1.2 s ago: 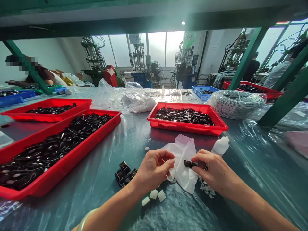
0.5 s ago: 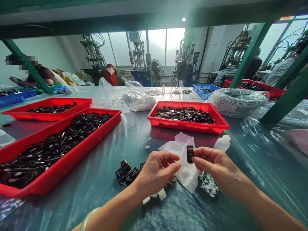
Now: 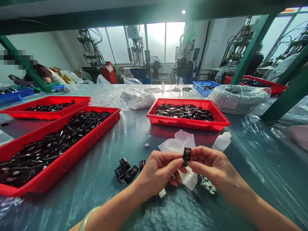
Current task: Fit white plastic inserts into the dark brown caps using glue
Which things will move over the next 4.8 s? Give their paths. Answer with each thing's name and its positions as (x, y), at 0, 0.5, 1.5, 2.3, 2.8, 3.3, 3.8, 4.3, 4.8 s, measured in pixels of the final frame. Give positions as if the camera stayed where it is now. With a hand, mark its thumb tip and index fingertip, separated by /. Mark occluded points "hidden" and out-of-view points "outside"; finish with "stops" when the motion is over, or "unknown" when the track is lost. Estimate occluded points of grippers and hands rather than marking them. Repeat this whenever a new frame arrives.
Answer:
dark brown cap: (187, 155) (185, 158) (177, 155) (179, 157) (179, 158) (182, 159) (183, 161) (186, 166) (187, 170)
white plastic glue bottle: (222, 142) (222, 142) (222, 141) (205, 147) (197, 162) (199, 156) (201, 149) (202, 153) (201, 154)
left hand: (186, 159)/(192, 158) (192, 170)/(187, 162) (188, 162)/(177, 167) (188, 166)/(184, 165) (186, 161)/(192, 158) (190, 164)/(193, 163) (193, 170)/(192, 168) (194, 178)/(196, 175) (193, 181)/(197, 179)
right hand: (187, 162)/(186, 157) (185, 164)/(175, 160) (209, 140)/(219, 132) (200, 153)/(196, 145) (198, 176)/(184, 158) (197, 169)/(188, 152) (208, 148)/(196, 138) (212, 146)/(196, 142) (212, 147)/(196, 145)

